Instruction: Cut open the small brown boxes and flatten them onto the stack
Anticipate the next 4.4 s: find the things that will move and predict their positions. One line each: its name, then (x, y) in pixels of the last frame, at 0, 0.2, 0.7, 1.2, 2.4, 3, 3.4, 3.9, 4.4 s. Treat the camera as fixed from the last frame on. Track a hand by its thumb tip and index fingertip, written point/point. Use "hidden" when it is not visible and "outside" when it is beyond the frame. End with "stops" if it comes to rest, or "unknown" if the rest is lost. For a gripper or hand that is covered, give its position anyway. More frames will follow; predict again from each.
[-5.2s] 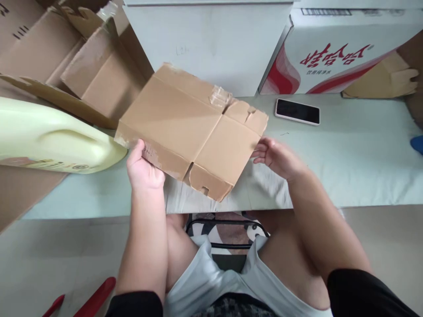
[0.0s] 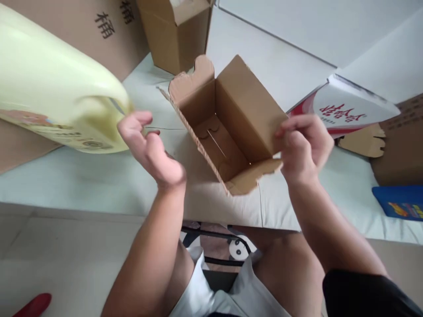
small brown taped box: (226, 128) (226, 163) (216, 158) (217, 164) (229, 120) (220, 146) (197, 172) (203, 182) (223, 197)
white utility knife: (268, 154) (268, 154) (268, 154) (268, 154) (268, 154) (268, 154) (268, 154) (261, 163) (340, 172)
left hand: (154, 135)/(155, 121) (180, 122)/(191, 106) (218, 118)/(206, 119) (238, 139)/(235, 127) (212, 125)/(209, 146) (218, 139)/(211, 136) (215, 136)/(206, 118) (226, 146)/(223, 127) (242, 159)/(248, 139)
right hand: (290, 134)/(278, 134) (308, 189)/(296, 172) unknown

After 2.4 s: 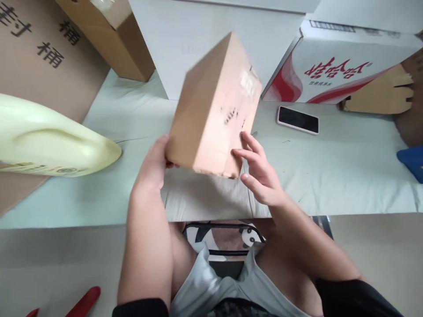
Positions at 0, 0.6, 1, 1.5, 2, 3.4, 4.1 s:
small brown taped box: (215, 110) (209, 142) (195, 170) (208, 179) (231, 192) stops
white utility knife: (244, 143) (244, 143) (244, 143) (244, 152) (307, 155) (258, 192) (253, 190)
left hand: (166, 129)/(173, 150) (177, 142)/(175, 139) (168, 141)/(156, 124) (182, 149)/(176, 129) (201, 158)/(204, 136) (207, 161)/(208, 148) (208, 160)/(208, 149)
right hand: (240, 179)/(230, 153) (237, 178)/(232, 163) (242, 179)/(229, 167) (240, 161)/(229, 155) (301, 147)/(300, 155) (236, 179)/(238, 175) (234, 180)/(236, 175)

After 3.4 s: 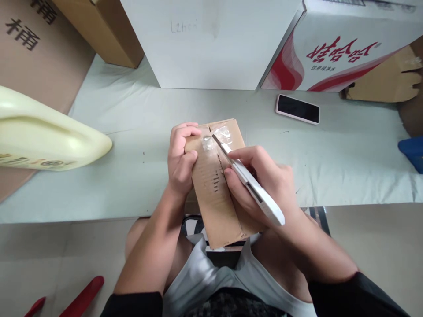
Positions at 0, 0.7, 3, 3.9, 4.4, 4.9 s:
small brown taped box: (221, 185) (221, 185) (198, 145) (205, 134) (198, 134) (210, 117)
right hand: (229, 170)/(231, 165) (226, 170)/(229, 165) (261, 159)/(237, 142) (242, 161)/(269, 120) (258, 138)/(249, 134) (261, 139)/(262, 124)

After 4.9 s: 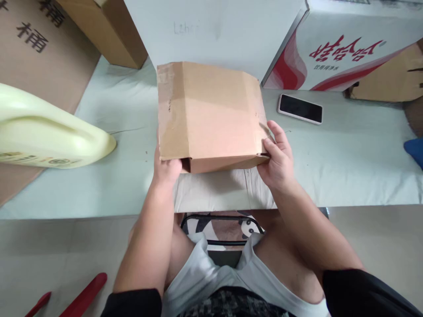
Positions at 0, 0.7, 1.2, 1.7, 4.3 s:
small brown taped box: (211, 117) (229, 115) (209, 146) (200, 138) (388, 75)
left hand: (180, 136)/(178, 123) (162, 128)/(170, 140) unknown
right hand: (262, 139)/(263, 124) (273, 136)/(274, 124) (264, 144)/(264, 135) (272, 134)/(273, 124) (326, 115)/(324, 110)

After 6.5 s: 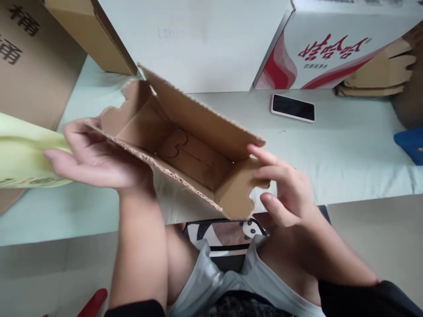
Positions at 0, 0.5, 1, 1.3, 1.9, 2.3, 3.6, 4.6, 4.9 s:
small brown taped box: (185, 145) (188, 139) (194, 149) (183, 148) (228, 123) (213, 142) (215, 136) (218, 140) (218, 140)
white utility knife: (266, 159) (266, 159) (266, 159) (266, 159) (266, 159) (266, 159) (266, 159) (284, 128) (359, 121)
left hand: (43, 131)/(99, 146) (118, 126)/(116, 128) (144, 133)/(154, 120) (120, 141)/(131, 121) (196, 148)/(198, 165) (180, 145)/(180, 129) (220, 179)/(228, 166) (219, 192)/(240, 183) (220, 189)/(238, 184)
right hand: (257, 192)/(247, 182) (233, 175)/(249, 142) (238, 179)/(233, 152) (241, 156)/(229, 154) (273, 170)/(253, 143) (241, 176)/(233, 162) (255, 185)/(234, 179) (277, 137)/(278, 134) (344, 123)/(332, 121)

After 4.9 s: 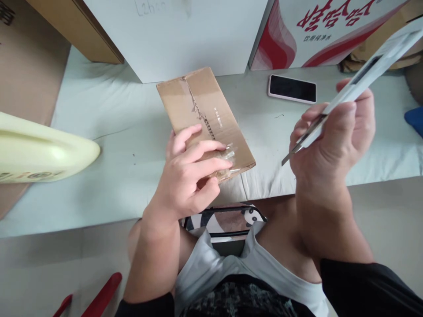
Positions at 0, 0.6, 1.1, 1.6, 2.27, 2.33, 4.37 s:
small brown taped box: (206, 125) (204, 124) (203, 125) (202, 125) (204, 125) (203, 124) (161, 113)
white utility knife: (354, 90) (318, 172) (283, 219) (263, 211) (273, 212) (272, 209) (243, 145)
left hand: (210, 177)/(228, 171) (216, 177)/(223, 149) (224, 175)/(221, 141) (228, 175)/(220, 141) (224, 176)/(223, 142) (222, 175)/(223, 141) (149, 126)/(142, 121)
right hand: (337, 95)/(326, 95) (307, 158)/(267, 161) (247, 179)/(251, 196) (239, 183)/(244, 198) (243, 181)/(250, 193) (242, 181)/(250, 191) (249, 147)/(243, 141)

